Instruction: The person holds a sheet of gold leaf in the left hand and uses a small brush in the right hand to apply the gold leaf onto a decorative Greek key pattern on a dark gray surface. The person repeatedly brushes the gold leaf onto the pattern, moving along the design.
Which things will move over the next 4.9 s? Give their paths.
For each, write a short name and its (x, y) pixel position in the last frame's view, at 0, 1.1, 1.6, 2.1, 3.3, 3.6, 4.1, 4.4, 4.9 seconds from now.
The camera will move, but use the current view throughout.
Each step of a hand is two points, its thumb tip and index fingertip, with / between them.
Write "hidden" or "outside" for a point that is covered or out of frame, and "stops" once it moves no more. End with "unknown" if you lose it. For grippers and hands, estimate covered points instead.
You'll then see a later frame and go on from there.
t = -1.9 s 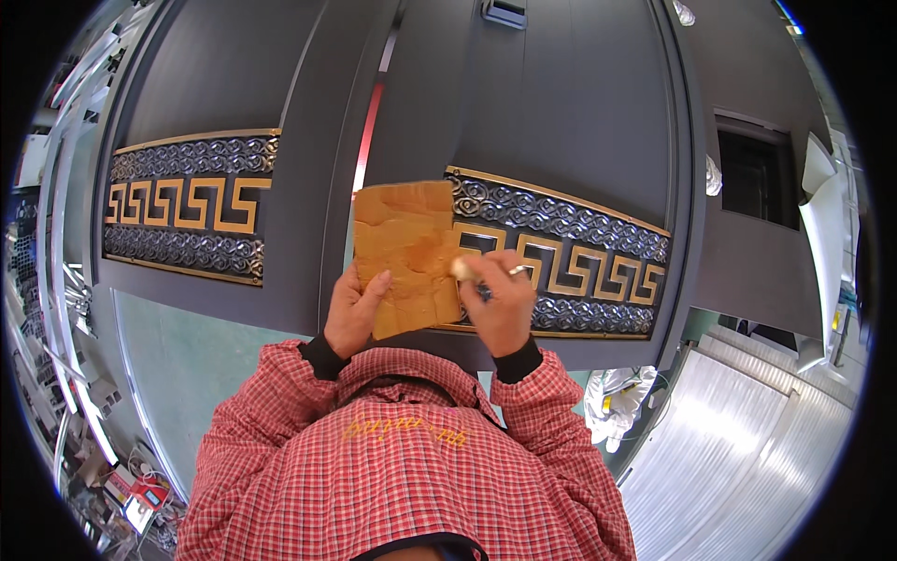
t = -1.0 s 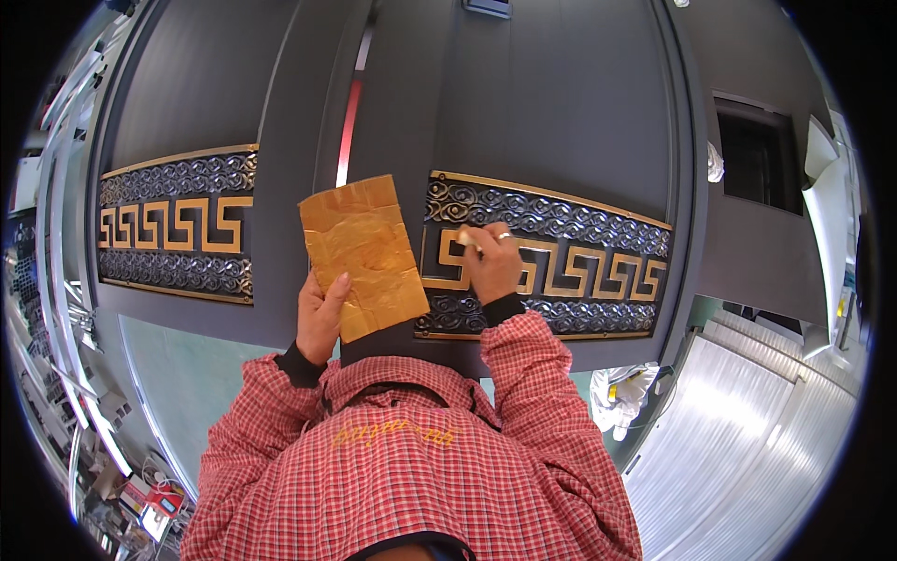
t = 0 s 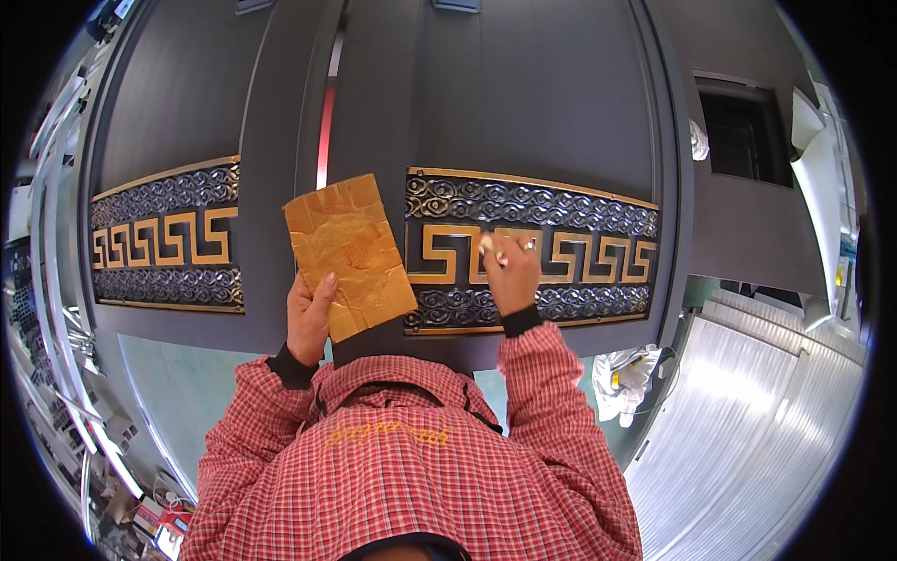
gold-coated rectangular sheet: (349, 255) (357, 258) (373, 261) (413, 280) (364, 256) (366, 256) (368, 256) (369, 254) (397, 268)
small brush: (493, 250) (519, 290) (496, 286) (471, 292) (528, 283) (524, 282) (519, 280) (525, 268) (498, 282)
left hand: (329, 276)/(332, 256) (336, 278)/(339, 255) (349, 280)/(352, 259) (391, 295)/(395, 270) (344, 276)/(347, 254) (346, 276)/(348, 253) (345, 276)/(347, 253) (345, 276)/(347, 253) (375, 286)/(379, 265)
right hand: (487, 256)/(489, 243) (511, 287)/(513, 279) (502, 284)/(503, 276) (470, 299)/(478, 283) (520, 285)/(525, 274) (520, 286)/(525, 273) (516, 279)/(519, 269) (521, 271)/(526, 262) (493, 289)/(502, 272)

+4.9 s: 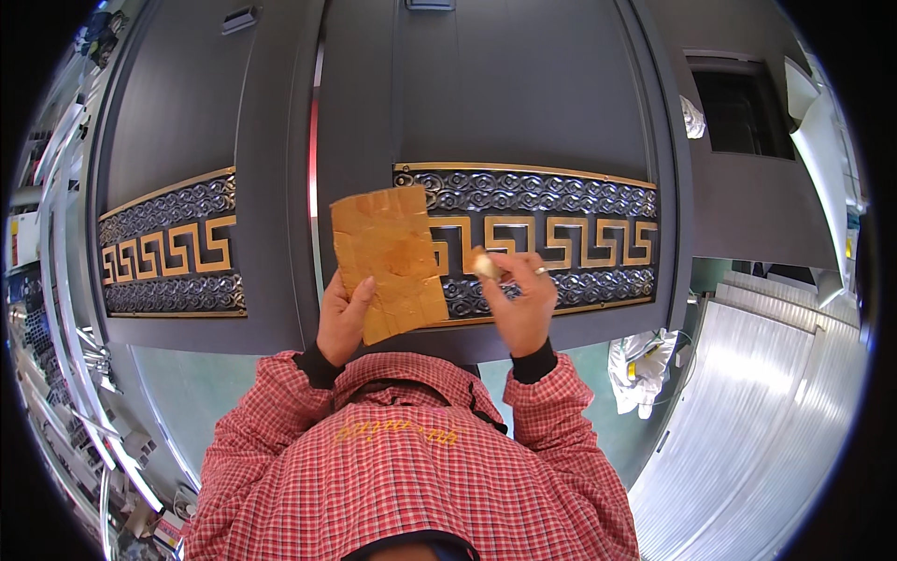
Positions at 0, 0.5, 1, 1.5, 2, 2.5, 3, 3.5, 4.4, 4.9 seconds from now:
gold-coated rectangular sheet: (388, 262) (377, 258) (374, 256) (372, 255) (366, 257) (366, 256) (370, 255) (373, 259) (419, 278) (370, 278)
small brush: (489, 269) (533, 255) (519, 251) (505, 251) (499, 253) (505, 252) (504, 227) (515, 224) (520, 264) (514, 223)
left hand: (368, 281)/(371, 260) (358, 277)/(362, 257) (354, 272)/(356, 252) (350, 274)/(353, 255) (347, 275)/(349, 255) (346, 273)/(349, 255) (349, 273)/(352, 254) (354, 278)/(356, 257) (401, 304)/(396, 278) (355, 302)/(351, 280)
right hand: (485, 277)/(492, 259) (523, 260)/(527, 243) (513, 253)/(514, 242) (509, 254)/(509, 242) (496, 248)/(497, 238) (500, 252)/(501, 243) (506, 229)/(507, 218) (518, 228)/(520, 216) (519, 266)/(517, 254) (512, 224)/(513, 217)

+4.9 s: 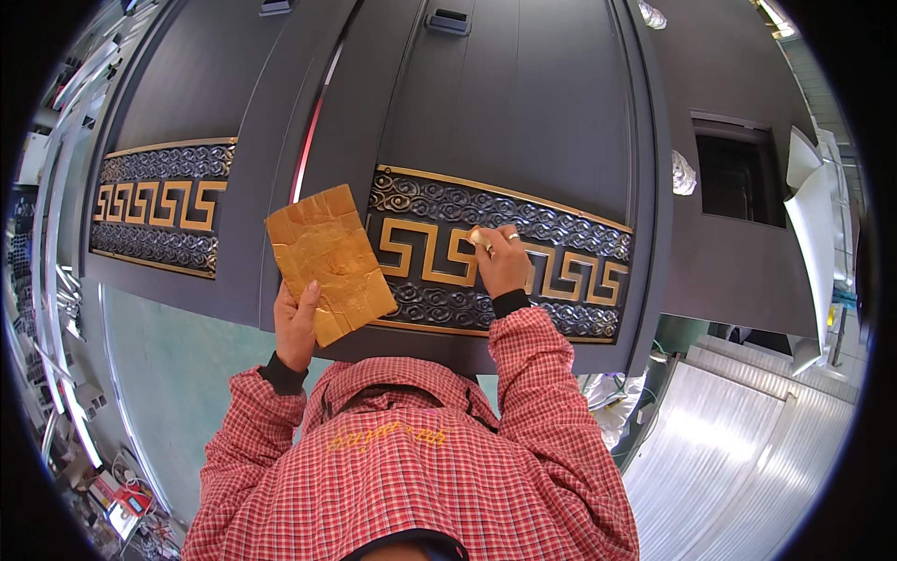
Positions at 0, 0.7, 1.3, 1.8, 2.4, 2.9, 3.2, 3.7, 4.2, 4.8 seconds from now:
gold-coated rectangular sheet: (331, 264) (349, 263) (358, 263) (358, 263) (366, 260) (370, 261) (365, 263) (363, 261) (364, 263) (421, 278)
small brush: (481, 241) (499, 245) (506, 246) (506, 263) (505, 251) (493, 282) (483, 282) (471, 279) (470, 287) (462, 278)
left hand: (312, 283)/(314, 263) (332, 281)/(333, 264) (339, 282)/(341, 262) (340, 281)/(342, 262) (346, 277)/(348, 259) (349, 278)/(352, 261) (345, 279)/(348, 262) (343, 281)/(345, 261) (345, 280)/(348, 262) (400, 294)/(403, 271)
right hand: (479, 242)/(480, 235) (494, 246)/(498, 237) (503, 246)/(505, 238) (501, 262)/(504, 255) (503, 256)/(505, 248) (494, 286)/(497, 278) (482, 285)/(485, 277) (473, 284)/(476, 276) (476, 288)/(478, 278) (461, 289)/(466, 269)

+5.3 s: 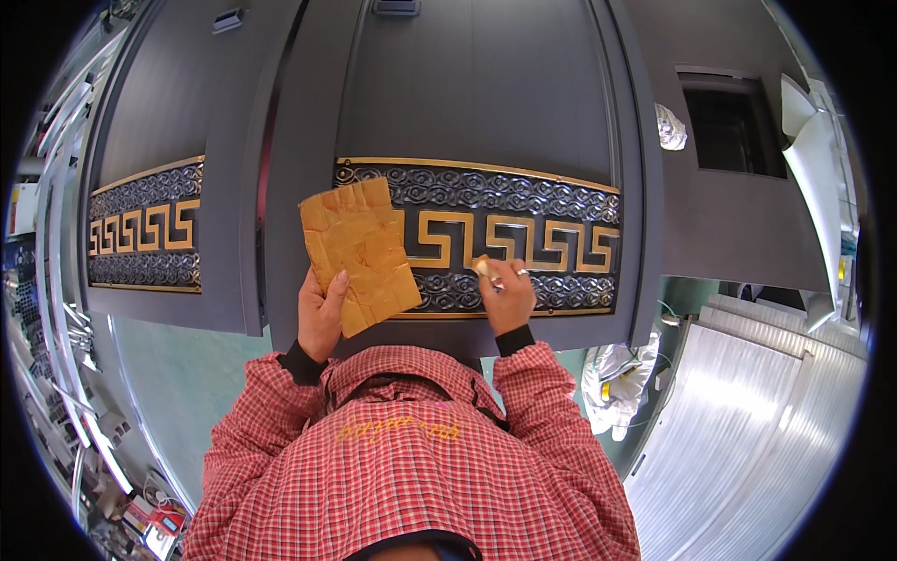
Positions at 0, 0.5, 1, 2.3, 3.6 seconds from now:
gold-coated rectangular sheet: (360, 255) (366, 255) (367, 250) (395, 256) (368, 251)
small brush: (488, 273) (469, 270) (498, 270) (503, 260) (517, 271)
left hand: (342, 274)/(342, 252) (347, 274)/(349, 253) (349, 268)/(350, 249) (374, 273)/(378, 253) (350, 265)/(352, 248)
right hand: (486, 276)/(489, 265) (472, 273)/(473, 266) (495, 270)/(495, 265) (500, 266)/(503, 251) (512, 277)/(514, 264)

